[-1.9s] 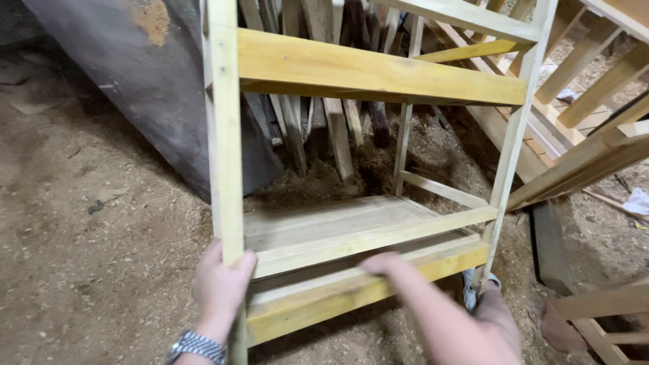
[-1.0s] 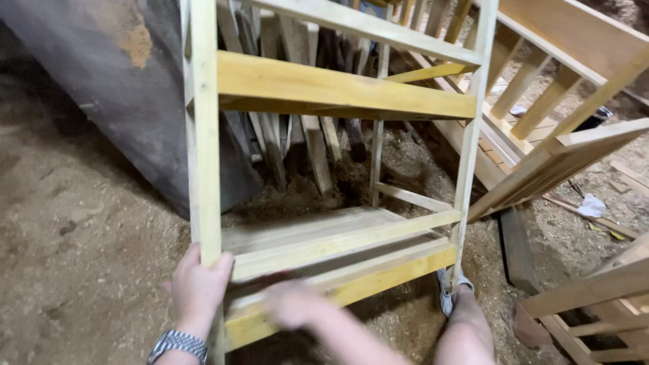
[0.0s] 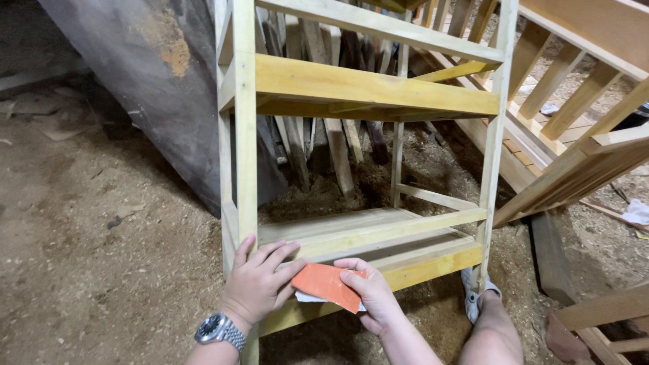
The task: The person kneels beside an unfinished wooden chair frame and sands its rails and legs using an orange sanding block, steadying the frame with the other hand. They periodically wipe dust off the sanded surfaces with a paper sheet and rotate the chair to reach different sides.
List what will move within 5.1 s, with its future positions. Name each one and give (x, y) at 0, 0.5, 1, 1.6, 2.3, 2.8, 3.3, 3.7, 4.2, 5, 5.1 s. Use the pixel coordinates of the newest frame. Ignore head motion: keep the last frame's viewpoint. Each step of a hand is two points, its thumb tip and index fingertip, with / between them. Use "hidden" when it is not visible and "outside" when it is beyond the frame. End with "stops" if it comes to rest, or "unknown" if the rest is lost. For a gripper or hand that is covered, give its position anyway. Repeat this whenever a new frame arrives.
wooden shelf frame: (360, 160) (358, 162) (357, 163) (356, 162) (347, 155) (347, 156) (344, 152) (339, 153) (337, 154) (344, 153) (346, 153)
orange sandpaper with white backing: (327, 286) (324, 267) (321, 255) (358, 260) (323, 262) (349, 255) (374, 247) (392, 242) (377, 247) (347, 258) (312, 275)
left hand: (299, 279)/(302, 260) (292, 264)/(290, 264) (289, 261)/(289, 264) (282, 233)/(262, 220) (281, 238)/(259, 229) (292, 233)/(268, 222) (293, 233)/(272, 224) (289, 236)/(267, 228) (279, 240)/(260, 230) (291, 233)/(269, 225) (292, 231)/(271, 222)
right hand: (345, 271)/(340, 263) (313, 322)/(319, 287) (307, 296)/(307, 254) (358, 314)/(345, 275) (318, 270)/(317, 275) (277, 281)/(274, 275) (291, 277)/(296, 264) (371, 248)/(375, 241) (350, 270)/(349, 270) (349, 260)/(342, 266) (321, 274)/(313, 279)

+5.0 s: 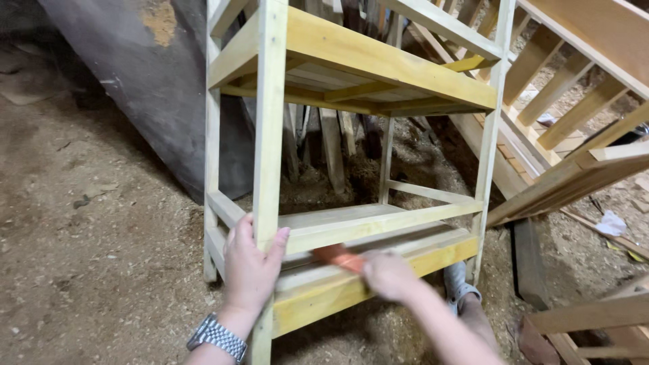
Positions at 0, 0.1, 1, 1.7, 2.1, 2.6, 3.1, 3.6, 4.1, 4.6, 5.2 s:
wooden shelf frame: (352, 147) (354, 147) (357, 147) (357, 144) (351, 133) (351, 108) (348, 106) (348, 106) (348, 106) (342, 102) (343, 101)
orange sandpaper with white backing: (342, 259) (304, 275) (339, 272) (314, 267) (333, 264) (341, 246) (370, 236) (334, 223) (274, 200) (271, 201) (283, 211)
left hand: (286, 230)/(261, 219) (288, 228)/(263, 216) (304, 218)/(275, 204) (306, 218)/(274, 202) (317, 210)/(283, 195) (328, 200)/(296, 183) (291, 193)/(280, 171) (293, 215)/(313, 207) (270, 222)/(281, 178) (288, 219)/(294, 185) (268, 200)/(292, 197)
right hand: (344, 261)/(335, 266) (314, 275)/(304, 279) (348, 293)/(316, 263) (323, 263)/(314, 270) (358, 254)/(345, 257) (365, 244)/(353, 249) (414, 230)/(398, 238) (397, 210)/(368, 202) (356, 175)/(345, 164) (339, 180)/(329, 177) (337, 180)/(328, 178)

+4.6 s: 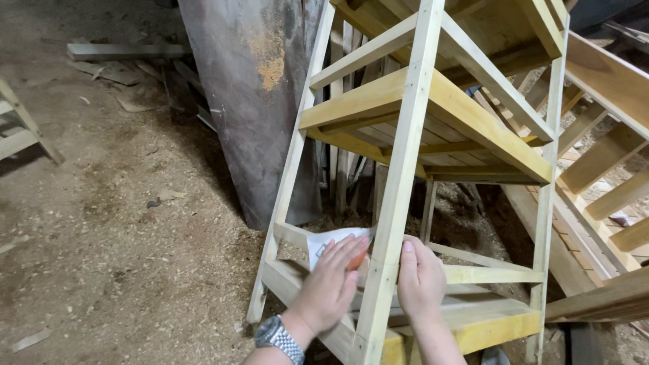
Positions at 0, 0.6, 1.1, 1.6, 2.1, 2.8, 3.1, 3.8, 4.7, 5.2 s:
orange sandpaper with white backing: (338, 248) (347, 260) (324, 256) (329, 265) (348, 266) (332, 251) (325, 248) (326, 248) (319, 245) (314, 245)
left hand: (352, 270)/(361, 237) (336, 246)/(355, 248) (336, 282)/(342, 239) (342, 275)/(345, 252) (346, 271)/(360, 239) (338, 271)/(346, 238) (341, 273)/(354, 247) (342, 276)/(355, 250) (314, 243)/(324, 228) (326, 270)/(344, 238)
right hand: (408, 243)/(396, 237) (406, 242)/(395, 238) (407, 241)/(395, 239) (407, 241)/(396, 238) (408, 242)/(398, 237) (403, 220)/(387, 216) (399, 226)/(388, 220) (399, 229)/(389, 223) stops

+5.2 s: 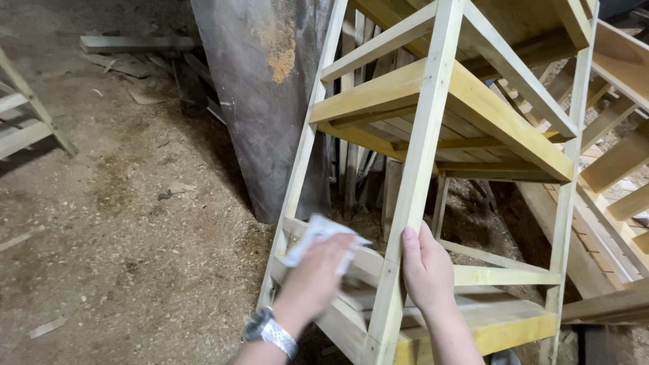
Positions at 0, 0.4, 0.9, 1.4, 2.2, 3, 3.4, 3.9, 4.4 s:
orange sandpaper with white backing: (324, 241) (320, 250) (330, 259) (338, 273) (314, 252) (297, 247) (293, 242) (296, 254) (301, 249)
left hand: (337, 268)/(355, 235) (339, 280)/(350, 232) (340, 284)/(344, 232) (345, 293)/(352, 241) (322, 272)/(324, 235) (311, 260)/(308, 238) (310, 254)/(307, 224) (315, 262)/(313, 225) (318, 257)/(329, 224)
right hand: (409, 229)/(402, 222) (411, 229)/(404, 220) (412, 229)/(407, 216) (414, 229)/(407, 220) (367, 263)/(362, 235) (365, 258)/(361, 234) (365, 260)/(360, 233) stops

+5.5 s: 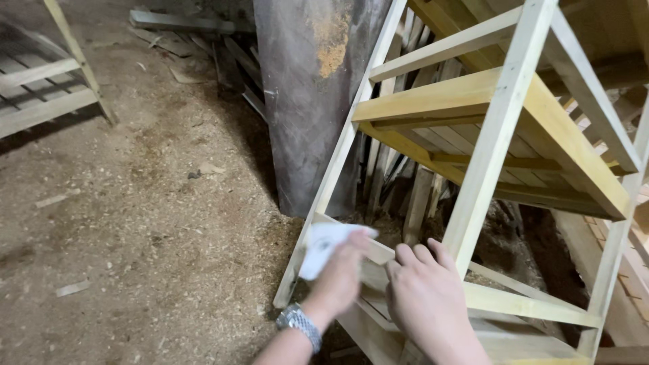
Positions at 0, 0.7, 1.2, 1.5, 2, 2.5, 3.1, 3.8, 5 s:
orange sandpaper with white backing: (330, 248) (342, 247) (310, 236) (302, 233) (300, 232) (296, 246) (297, 249) (298, 246) (288, 237)
left hand: (350, 256)/(365, 233) (354, 256)/(370, 234) (330, 242)/(342, 225) (320, 235)/(328, 218) (320, 237)/(327, 215) (324, 245)/(315, 215) (329, 238)/(319, 213) (332, 242)/(317, 214) (315, 239)/(319, 213)
right hand: (396, 282)/(394, 272) (387, 284)/(390, 269) (387, 284)/(388, 267) (388, 284)/(388, 268) (387, 285)/(386, 265) (388, 280)/(389, 263) (383, 278)/(386, 263) stops

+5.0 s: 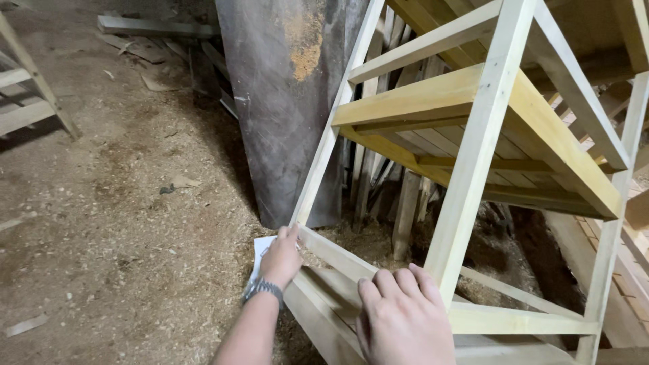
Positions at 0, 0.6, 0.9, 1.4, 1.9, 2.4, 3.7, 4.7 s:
wooden shelf frame: (469, 181) (469, 184) (471, 183) (470, 180) (470, 179) (475, 180) (477, 181) (489, 183)
orange sandpaper with white backing: (266, 255) (277, 244) (286, 240) (267, 258) (274, 220) (276, 219) (279, 220) (346, 259)
left hand: (296, 255)/(299, 227) (297, 253)/(311, 226) (295, 254)/(309, 231) (292, 247)/(296, 223) (299, 235)/(312, 225) (291, 239)/(307, 230) (299, 251)/(315, 237) (361, 284)/(384, 274)
right hand: (367, 310)/(366, 286) (364, 313)/(363, 286) (365, 313)/(364, 286) (363, 314)/(360, 282) (361, 312)/(361, 285) (356, 315)/(358, 289) (382, 313)/(379, 269) (414, 302)/(452, 255)

